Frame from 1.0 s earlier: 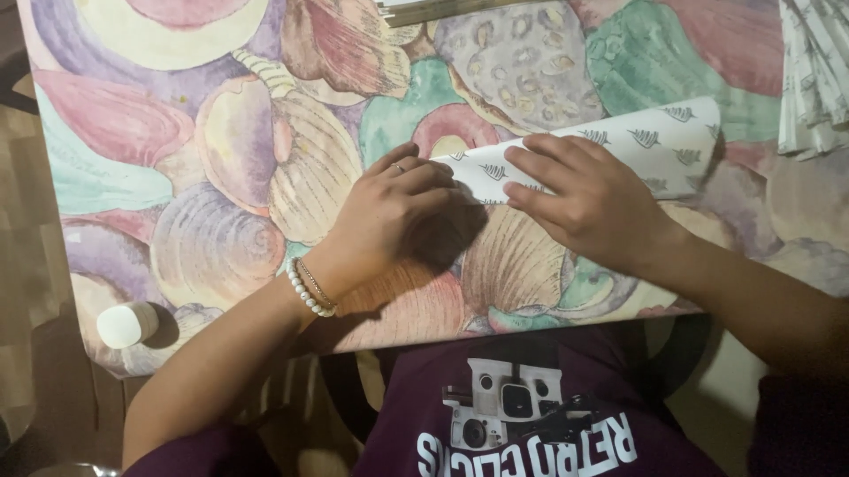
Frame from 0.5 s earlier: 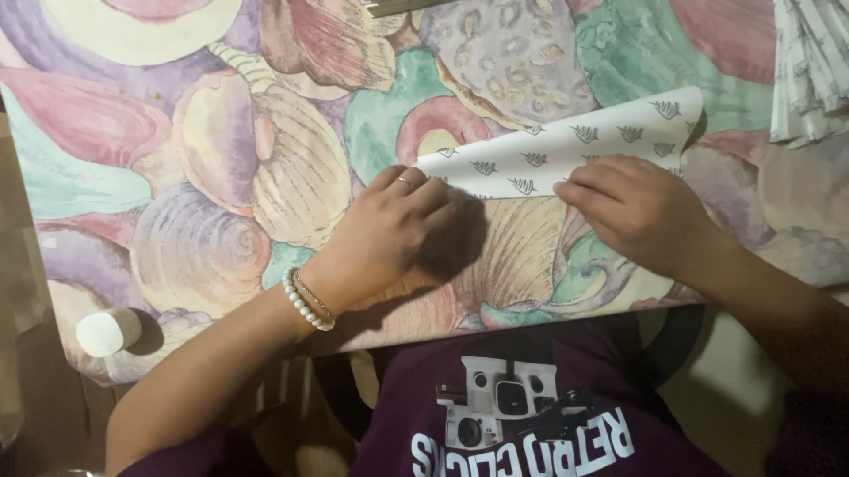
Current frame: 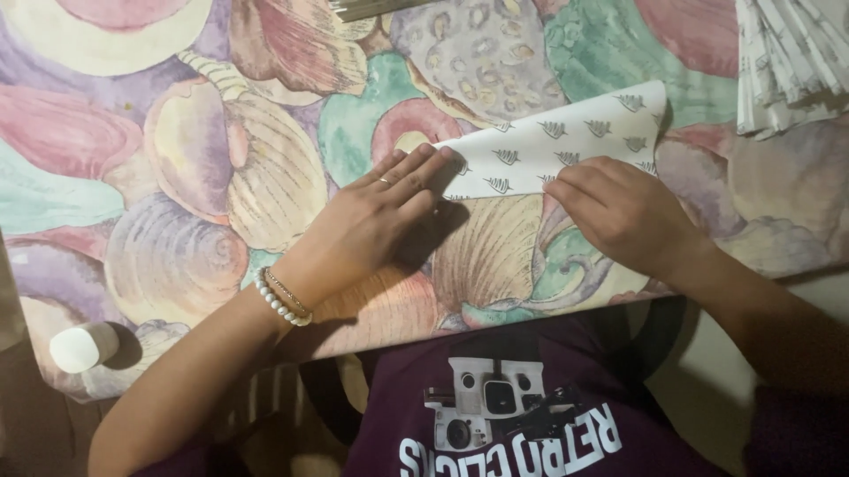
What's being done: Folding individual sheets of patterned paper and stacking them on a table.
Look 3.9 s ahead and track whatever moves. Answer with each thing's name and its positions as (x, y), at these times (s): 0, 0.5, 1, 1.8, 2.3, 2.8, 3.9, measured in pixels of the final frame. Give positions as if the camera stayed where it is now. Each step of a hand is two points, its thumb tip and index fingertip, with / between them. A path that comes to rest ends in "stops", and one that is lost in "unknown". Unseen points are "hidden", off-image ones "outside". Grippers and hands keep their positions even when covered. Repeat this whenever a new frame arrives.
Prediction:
left hand: (420, 218)/(431, 203) (394, 212)/(423, 213) (396, 212)/(449, 193) (430, 221)/(459, 185) (440, 243)/(455, 189) (424, 220)/(457, 186) (440, 211)/(447, 210)
right hand: (564, 194)/(549, 185) (589, 187)/(570, 184) (581, 192)/(570, 186) (558, 215)/(545, 173) (512, 180)/(513, 122) (627, 106)/(640, 82) (619, 194)/(599, 184)

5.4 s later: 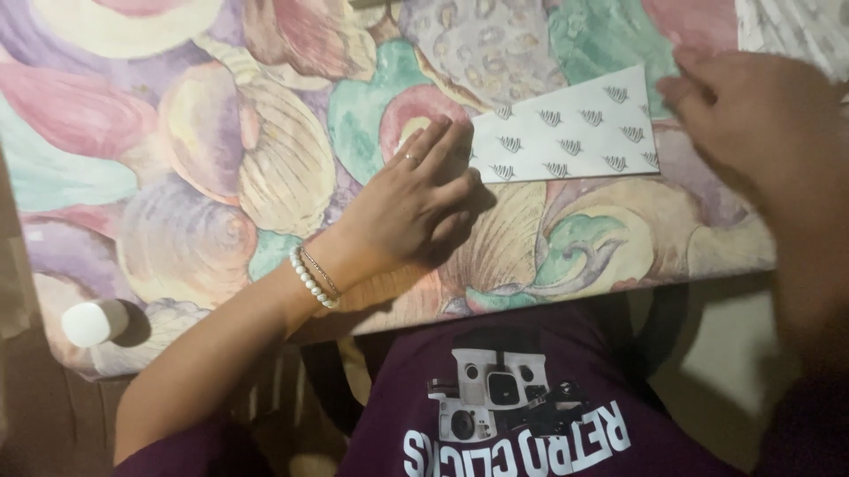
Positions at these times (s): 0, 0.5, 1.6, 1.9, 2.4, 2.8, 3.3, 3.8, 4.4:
left hand: (469, 216)/(467, 191) (461, 204)/(461, 186) (458, 207)/(466, 196) (436, 193)/(465, 184) (437, 200)/(454, 194) (462, 272)/(475, 199) (465, 256)/(478, 186) (428, 216)/(466, 194) (476, 223)/(466, 201)
right hand: (656, 79)/(669, 56) (567, 179)/(559, 178) (610, 180)/(588, 175) (550, 188)/(536, 127) (585, 109)/(576, 92) (571, 147)/(571, 140) (585, 187)/(557, 178) (625, 183)/(600, 171) (521, 138)/(511, 111)

